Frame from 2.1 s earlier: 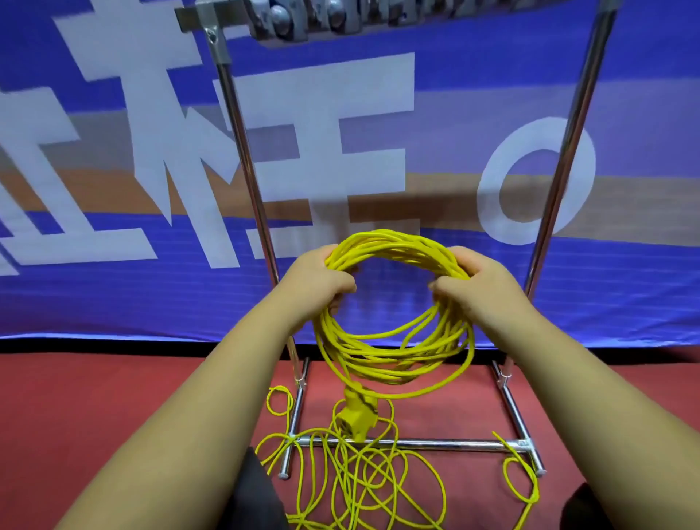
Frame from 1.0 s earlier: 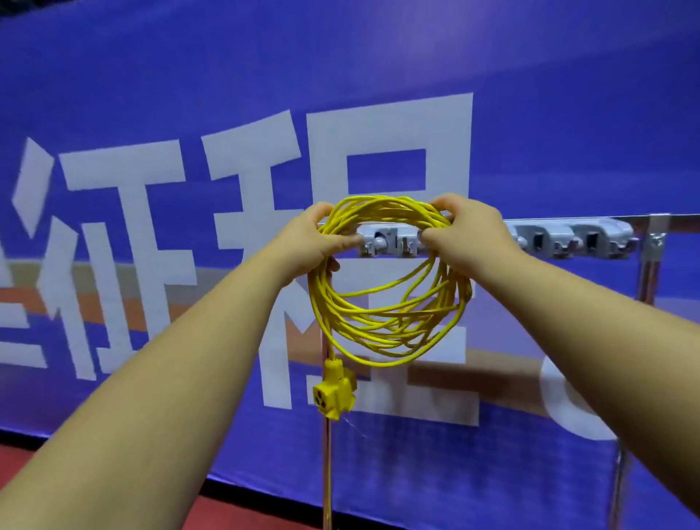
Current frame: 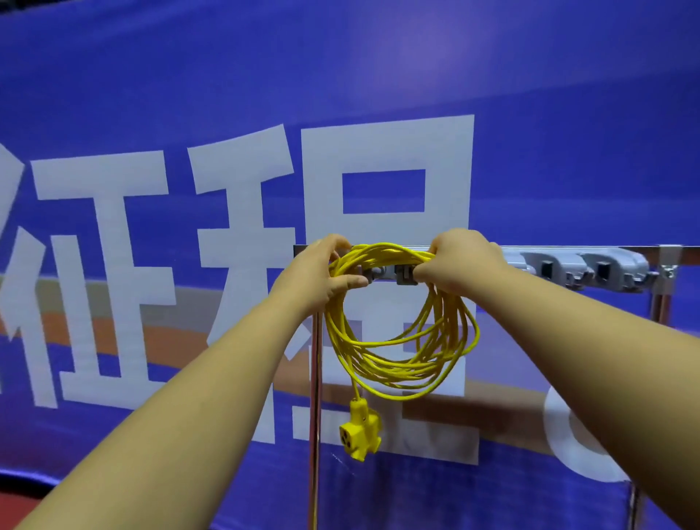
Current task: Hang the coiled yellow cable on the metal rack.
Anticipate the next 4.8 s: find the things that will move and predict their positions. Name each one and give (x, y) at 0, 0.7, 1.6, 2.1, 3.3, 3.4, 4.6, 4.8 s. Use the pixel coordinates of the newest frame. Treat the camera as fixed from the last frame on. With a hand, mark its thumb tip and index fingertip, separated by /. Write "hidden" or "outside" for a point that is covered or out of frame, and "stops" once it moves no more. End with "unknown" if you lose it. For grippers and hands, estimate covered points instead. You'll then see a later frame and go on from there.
left hand: (368, 277)/(351, 249) (354, 260)/(363, 236) (343, 244)/(359, 239) (349, 254)/(365, 238) (368, 260)/(370, 252) (368, 259)/(369, 250) (344, 290)/(338, 266) (346, 287)/(341, 280)
right hand: (417, 274)/(435, 275) (412, 282)/(425, 261) (406, 238)/(412, 230) (424, 259)/(417, 238) (412, 261)/(412, 242) (410, 263)/(414, 244) (385, 437)/(391, 449) (374, 419)/(387, 450)

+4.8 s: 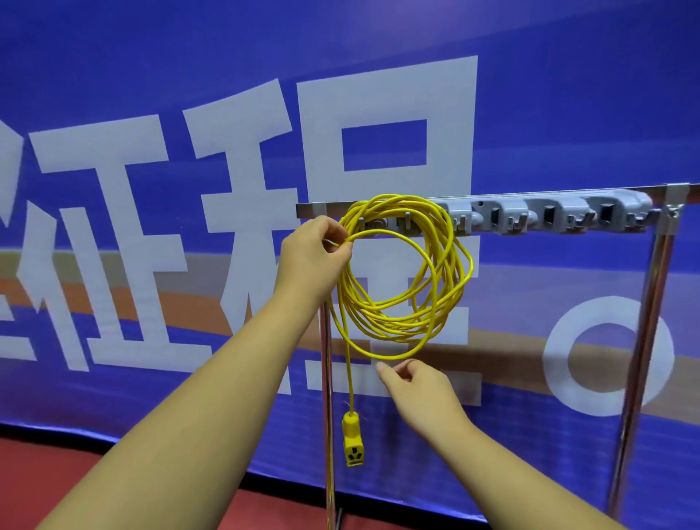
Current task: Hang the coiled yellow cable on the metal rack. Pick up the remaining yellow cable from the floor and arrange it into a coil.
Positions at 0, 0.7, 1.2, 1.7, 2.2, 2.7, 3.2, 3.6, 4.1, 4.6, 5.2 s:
yellow extension cable with multi-socket head: (398, 319) (397, 301) stops
left hand: (349, 238)/(344, 232) (334, 174)/(332, 177) (330, 236)/(329, 236) (330, 248)/(333, 252) (327, 254)/(333, 254) (325, 352)/(333, 352) (365, 491)/(346, 467) outside outside outside outside
right hand: (381, 361)/(394, 387) (452, 250)/(462, 242) (458, 265)/(454, 242) (443, 295)/(446, 249) (418, 308)/(429, 306) (396, 429)/(397, 429) (392, 507)/(399, 475) outside outside outside outside

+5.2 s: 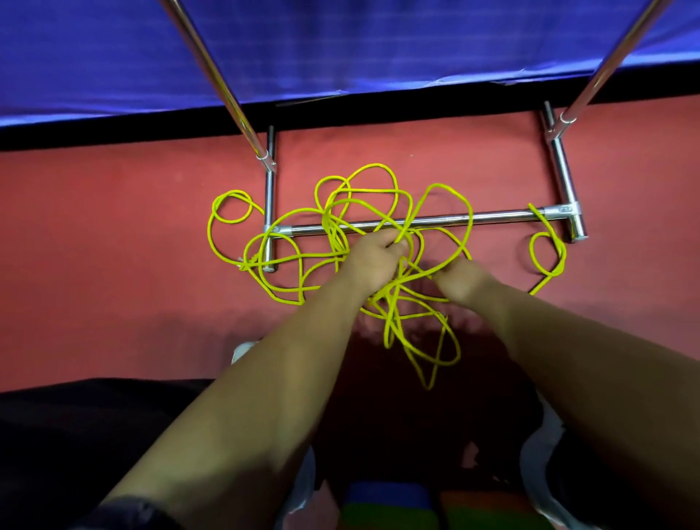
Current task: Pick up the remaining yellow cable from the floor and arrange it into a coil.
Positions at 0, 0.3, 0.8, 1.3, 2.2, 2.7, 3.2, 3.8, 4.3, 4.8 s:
yellow cable with plug end: (377, 273) (376, 273) (363, 274) (361, 275) (360, 285) (368, 280) (364, 280) (353, 286) (365, 309) (387, 340)
left hand: (404, 246)/(402, 256) (329, 250)/(329, 252) (315, 290)/(304, 297) (256, 254)/(239, 239) (298, 216)/(314, 215) (267, 270)/(269, 271) (264, 279)/(258, 262) (253, 223)/(242, 217) (334, 182)/(319, 178) outside
right hand: (428, 266)/(430, 266) (457, 257)/(466, 260) (394, 272)/(401, 271) (403, 270)/(408, 262) (360, 235)/(358, 182) (402, 251)/(393, 258) (415, 257)/(417, 253) (360, 227)/(363, 241) (371, 119)/(354, 145) outside

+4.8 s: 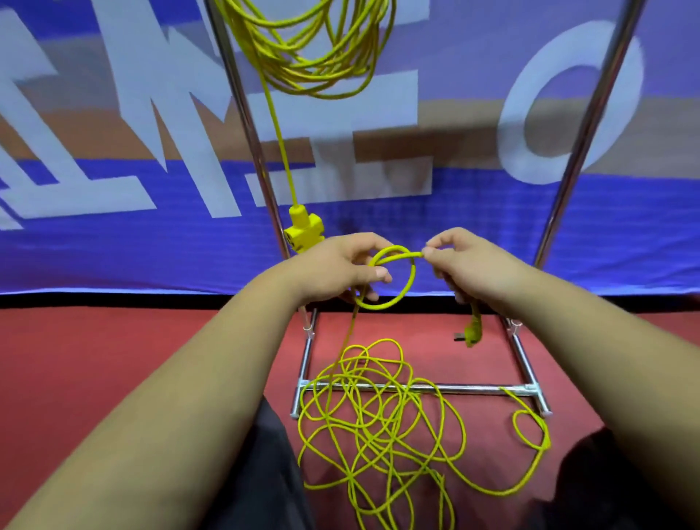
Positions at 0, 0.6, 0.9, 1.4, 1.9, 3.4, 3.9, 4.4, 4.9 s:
yellow cable with plug end: (374, 410) (372, 406) (371, 408) (370, 411) (368, 404) (386, 406) (388, 390) (386, 392) (382, 400)
left hand: (385, 273)/(392, 259) (368, 247)/(371, 250) (367, 270)/(364, 258) (361, 277)/(383, 267) (362, 237)/(366, 220) (411, 256)/(400, 253) (364, 277)/(364, 279) (354, 205)/(357, 213) (334, 232)/(338, 231)
right hand: (422, 246)/(423, 249) (426, 282)/(411, 277) (408, 273)/(412, 244) (382, 283)/(401, 286) (403, 269)/(420, 223) (408, 236)/(414, 266) (460, 199)/(436, 207) (443, 281)/(459, 298) (432, 255)/(424, 240)

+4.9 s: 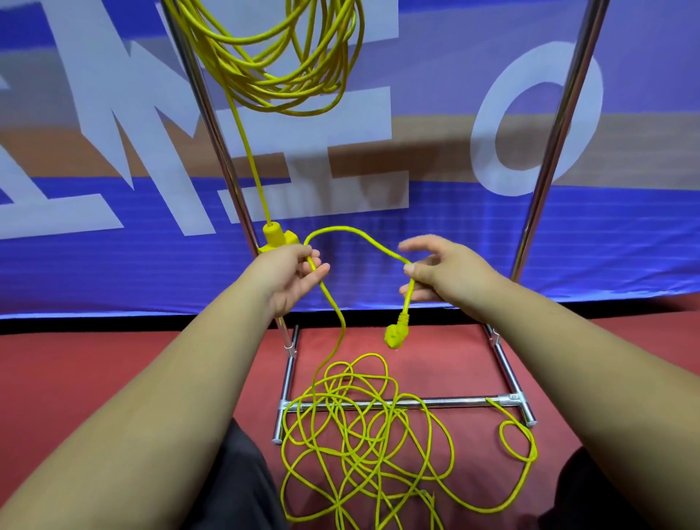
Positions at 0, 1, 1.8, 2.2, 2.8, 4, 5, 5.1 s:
yellow cable with plug end: (366, 426) (368, 428) (370, 424) (371, 419) (396, 419) (344, 398) (368, 385) (370, 380)
left hand: (312, 250)/(315, 249) (340, 252)/(348, 255) (388, 320)/(390, 314) (415, 280)/(408, 298) (431, 393)/(408, 365) (299, 220)/(305, 241) (360, 348)/(369, 351) (362, 351)/(375, 356)
right hand: (413, 271)/(404, 256) (366, 316)/(353, 325) (457, 230)/(435, 242) (432, 240)/(414, 251) (455, 208)/(430, 218) (427, 190)/(393, 214) (462, 160)/(446, 167) (451, 151)/(437, 157)

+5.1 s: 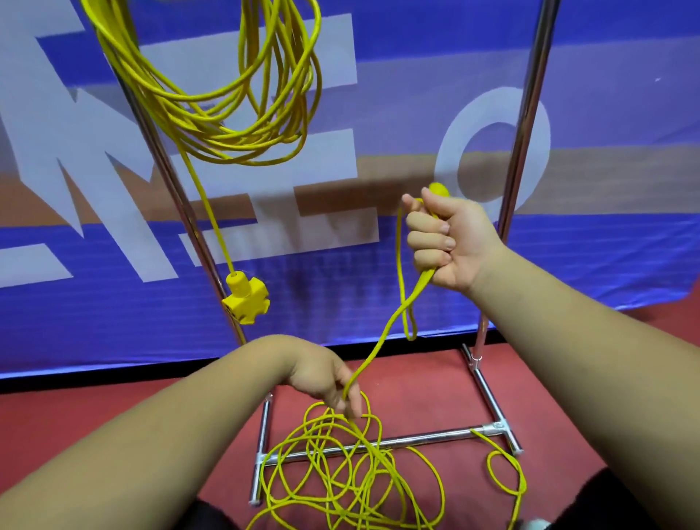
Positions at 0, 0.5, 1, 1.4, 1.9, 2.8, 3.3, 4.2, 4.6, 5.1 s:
yellow cable with plug end: (350, 443) (348, 442) (339, 460) (332, 464) (332, 463) (335, 454) (335, 450) (347, 442) (359, 453) (354, 459)
left hand: (340, 404)/(354, 407) (356, 409)/(359, 415) (333, 291)/(330, 302) (317, 284)/(326, 280) (328, 263)/(333, 280) (362, 294)/(370, 296) (362, 394)/(372, 395) (353, 357)/(331, 372) unknown
right hand: (415, 197)/(403, 204) (422, 180)/(391, 194) (382, 276)/(373, 303) (343, 299)/(337, 320) (347, 283)/(355, 296) (381, 264)/(373, 297) (391, 244)/(394, 261) (413, 238)/(398, 253) (443, 223)/(428, 231) (413, 262)/(408, 263)

